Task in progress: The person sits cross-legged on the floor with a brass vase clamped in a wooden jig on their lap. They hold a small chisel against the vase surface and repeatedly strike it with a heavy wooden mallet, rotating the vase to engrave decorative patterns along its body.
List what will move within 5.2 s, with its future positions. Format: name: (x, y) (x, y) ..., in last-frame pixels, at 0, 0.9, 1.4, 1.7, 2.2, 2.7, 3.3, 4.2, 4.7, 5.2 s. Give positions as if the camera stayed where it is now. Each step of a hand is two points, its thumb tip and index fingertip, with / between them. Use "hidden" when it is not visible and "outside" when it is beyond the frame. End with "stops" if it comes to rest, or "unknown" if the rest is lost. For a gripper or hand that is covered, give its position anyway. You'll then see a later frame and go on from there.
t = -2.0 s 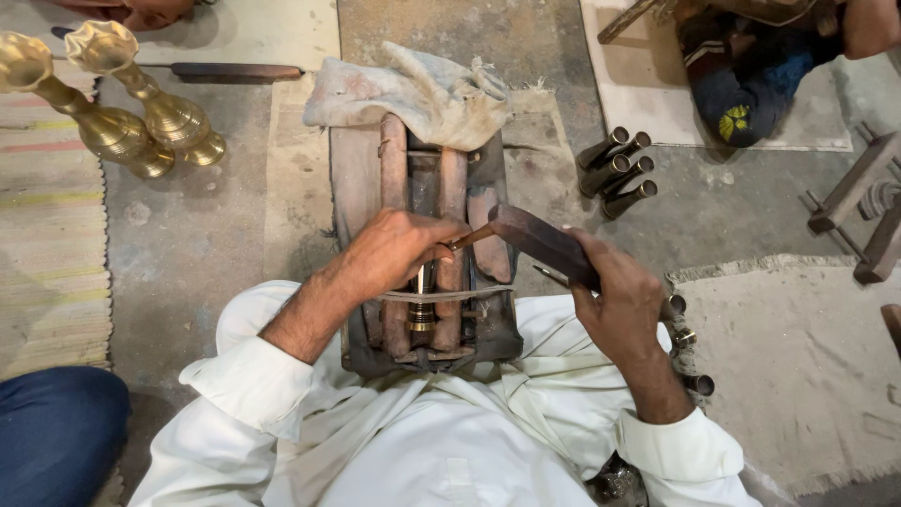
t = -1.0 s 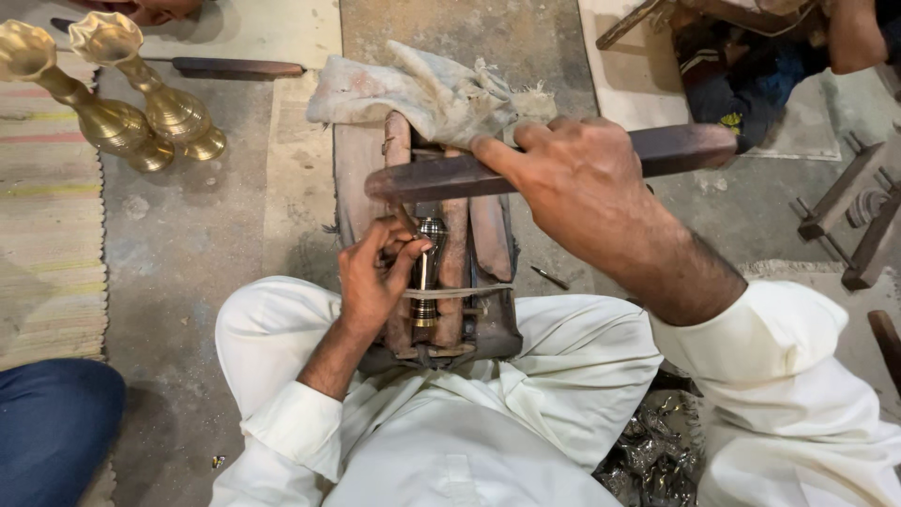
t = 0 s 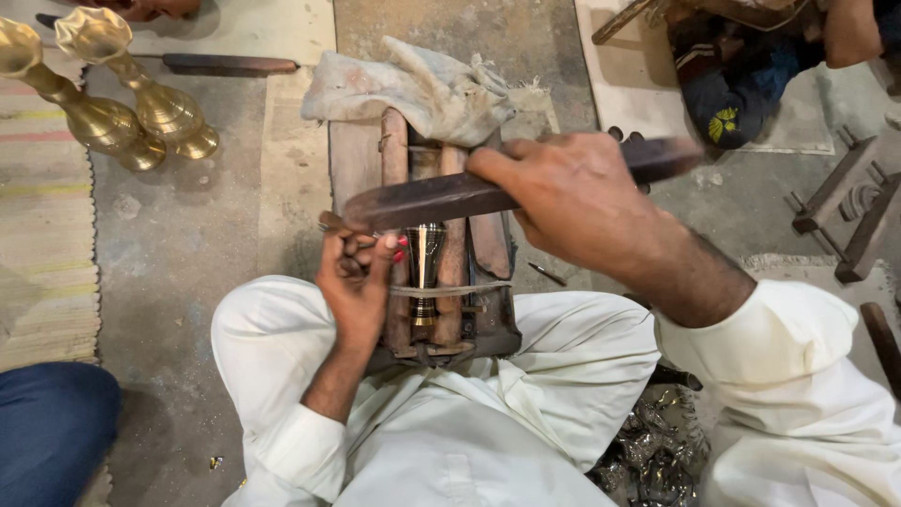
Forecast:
dark wooden mallet bar: (524, 183) (566, 224) (572, 222) (563, 219) (545, 188) (555, 195) (567, 211) (570, 233) (516, 185) (526, 180)
small chisel: (358, 234) (415, 248) (439, 251) (394, 245) (401, 244) (408, 248) (400, 238) (428, 247) (403, 242) (382, 244)
left hand: (391, 241)/(370, 231) (428, 270)/(425, 248) (430, 270)/(432, 245) (412, 260)/(397, 249) (421, 259)/(403, 245) (426, 261)/(413, 240) (417, 258)/(408, 234) (422, 265)/(431, 236) (415, 261)/(405, 240) (403, 254)/(387, 239)
right hand: (518, 197)/(479, 164) (557, 235)/(536, 196) (571, 235)/(552, 196) (555, 225)/(530, 195) (525, 186)/(488, 164) (545, 195)/(512, 173) (561, 229)/(541, 193) (567, 243)/(548, 204) (520, 196)/(488, 163) (511, 192)/(475, 164)

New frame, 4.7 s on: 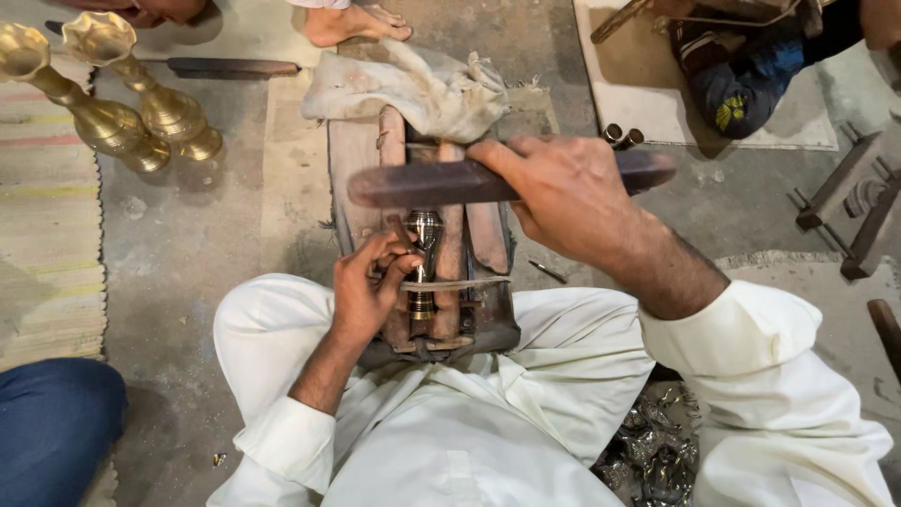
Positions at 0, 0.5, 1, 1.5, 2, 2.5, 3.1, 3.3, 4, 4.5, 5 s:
dark wooden mallet bar: (512, 179) (521, 173) (538, 233) (556, 254) (571, 227) (580, 214) (537, 247) (529, 245) (572, 228) (574, 241) (569, 227)
small chisel: (403, 238) (382, 241) (465, 238) (473, 240) (471, 239) (467, 240) (409, 236) (413, 240) (437, 244) (456, 246) (475, 239)
left hand: (414, 257)/(405, 237) (403, 251)/(386, 236) (447, 259)/(452, 239) (453, 261)/(460, 241) (442, 259)/(460, 234) (444, 260)/(455, 238) (421, 252)/(402, 237) (426, 257)/(407, 245) (439, 261)/(435, 236) (447, 263)/(448, 241) (457, 262)/(459, 243)
right hand: (517, 190)/(484, 157) (508, 186)/(471, 158) (534, 257)/(544, 225) (567, 275)/(568, 235) (568, 264)/(579, 240) (569, 257)/(578, 227) (545, 274)/(547, 246) (541, 264)/(537, 229) (578, 241)/(579, 203) (575, 252)/(567, 214) (568, 269)/(573, 236)

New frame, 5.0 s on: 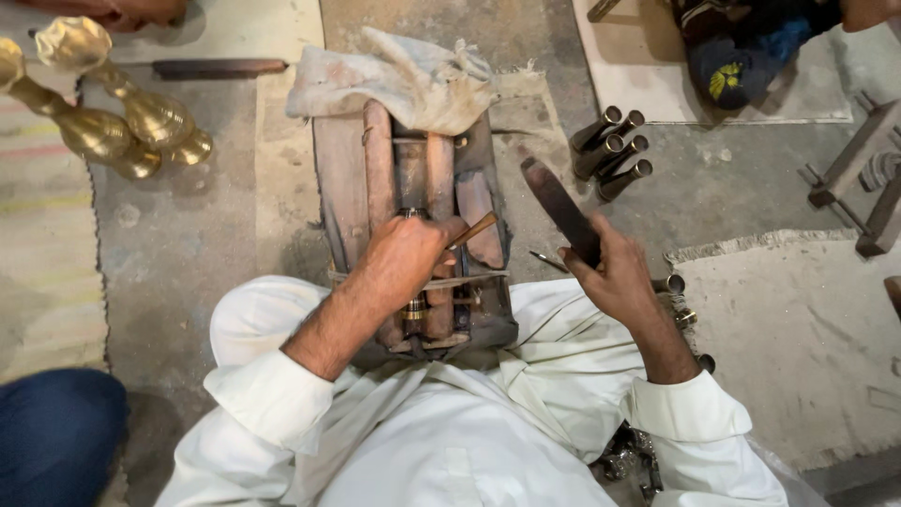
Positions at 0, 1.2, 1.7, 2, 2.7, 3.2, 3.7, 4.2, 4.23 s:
dark wooden mallet bar: (566, 217) (547, 245) (549, 217) (544, 184) (540, 216) (553, 206) (552, 229) (563, 252) (565, 254)
small chisel: (469, 234) (465, 238) (447, 232) (434, 232) (411, 254) (441, 235) (458, 229) (473, 234) (474, 233)
left hand: (451, 258)/(453, 239) (428, 252)/(457, 230) (435, 256)/(437, 233) (429, 252)/(426, 227) (421, 259)/(409, 250) (436, 251)/(432, 229) (437, 250)/(442, 232) (441, 256)/(454, 235) (442, 257)/(454, 236)
right hand: (566, 260)/(571, 226) (561, 257)/(570, 233) (560, 235)/(564, 199) (562, 225)/(549, 181) (541, 218)/(517, 188) (571, 230)/(555, 189) (567, 254)/(569, 219) (568, 269)/(573, 240) (571, 271)/(573, 241)

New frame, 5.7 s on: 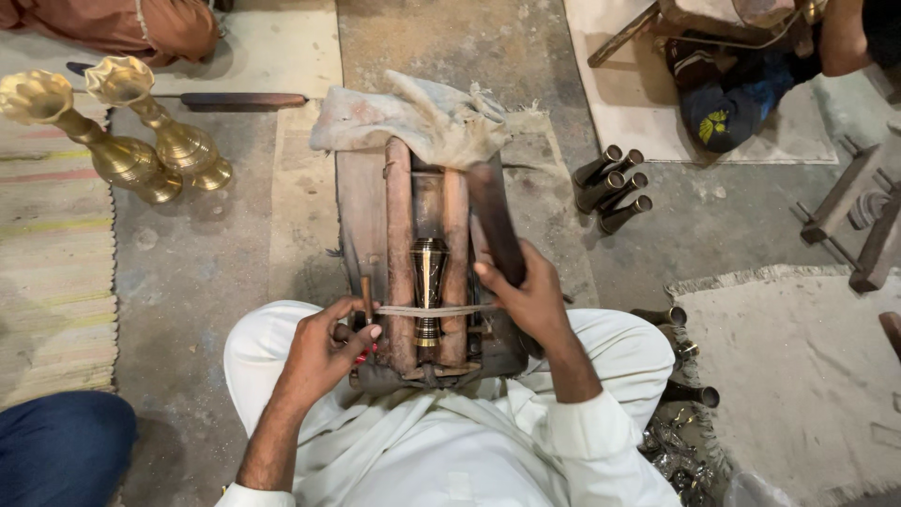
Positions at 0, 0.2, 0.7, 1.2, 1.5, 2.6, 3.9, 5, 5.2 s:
dark wooden mallet bar: (501, 245) (526, 293) (541, 297) (527, 273) (548, 286) (432, 234) (574, 237) (559, 209) (531, 209)
small chisel: (369, 307) (362, 300) (343, 316) (344, 299) (335, 285) (325, 297) (468, 236) (410, 248) (404, 255)
thin gray cord strap: (436, 311) (436, 312) (435, 330) (440, 328) stops
left hand: (375, 330)/(371, 306) (370, 326)/(366, 302) (354, 338)/(355, 318) (360, 323)/(355, 302) (354, 311)/(346, 289) (348, 319)/(339, 293) (457, 257)/(452, 236) (427, 255)/(406, 254) (427, 255)/(404, 256)
right hand: (478, 269)/(489, 253) (502, 299)/(504, 285) (513, 303)/(520, 288) (496, 295)/(516, 267) (517, 288)/(525, 270) (414, 262)/(442, 238) (586, 265)/(582, 222) (556, 217)/(535, 187) (541, 207)/(526, 177)

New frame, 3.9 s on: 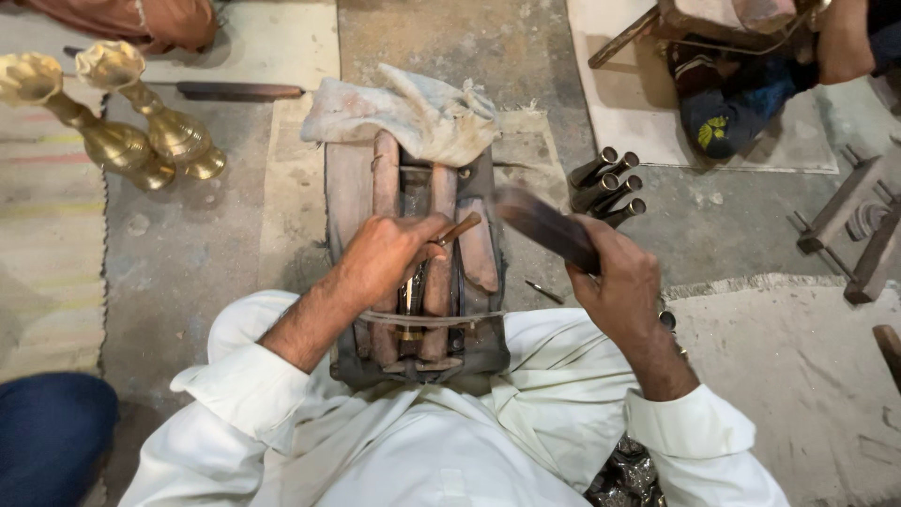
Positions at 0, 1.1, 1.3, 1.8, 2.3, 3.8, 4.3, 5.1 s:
dark wooden mallet bar: (560, 237) (543, 207) (513, 206) (555, 205) (548, 240) (510, 166) (480, 186) (551, 210)
small chisel: (455, 232) (396, 241) (390, 249) (405, 243) (454, 236) (393, 236) (386, 249) (375, 253)
left hand: (443, 253)/(439, 231) (413, 249)/(392, 248) (412, 249)/(389, 249) (426, 252)/(410, 240) (442, 259)/(445, 230) (414, 247)/(393, 245) (410, 253)/(390, 257) (419, 267)/(400, 267)
right hand: (571, 264)/(568, 221) (540, 215)/(519, 184) (524, 204)/(509, 173) (547, 208)/(527, 180) (536, 262)/(554, 233) (502, 171)/(474, 144) (481, 190)/(446, 167) (522, 216)/(499, 196)

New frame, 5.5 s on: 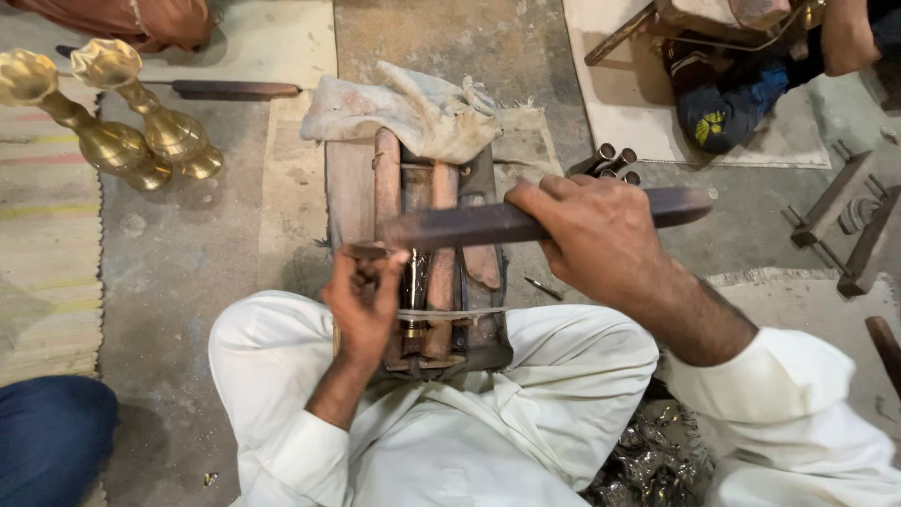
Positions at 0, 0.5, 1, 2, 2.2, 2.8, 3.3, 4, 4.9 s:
dark wooden mallet bar: (549, 218) (418, 233) (492, 238) (551, 285) (552, 289) (532, 284) (563, 251) (536, 194) (567, 262)
small chisel: (372, 253) (327, 255) (393, 223) (480, 257) (481, 256) (450, 240) (438, 241) (395, 235) (453, 255)
left hand: (399, 257)/(381, 256) (357, 275)/(341, 254) (408, 249)/(401, 224) (450, 262)/(471, 244) (451, 268)/(472, 248) (437, 261)/(441, 236) (422, 259)/(431, 236) (404, 244)/(398, 230) (417, 269)/(447, 250)
right hand: (541, 227)/(520, 202) (392, 258)/(427, 234) (481, 265)/(481, 248) (547, 306)/(567, 279) (550, 310)/(571, 283) (529, 310)/(543, 280) (568, 263)/(560, 214) (525, 206)/(497, 169) (572, 282)/(563, 238)

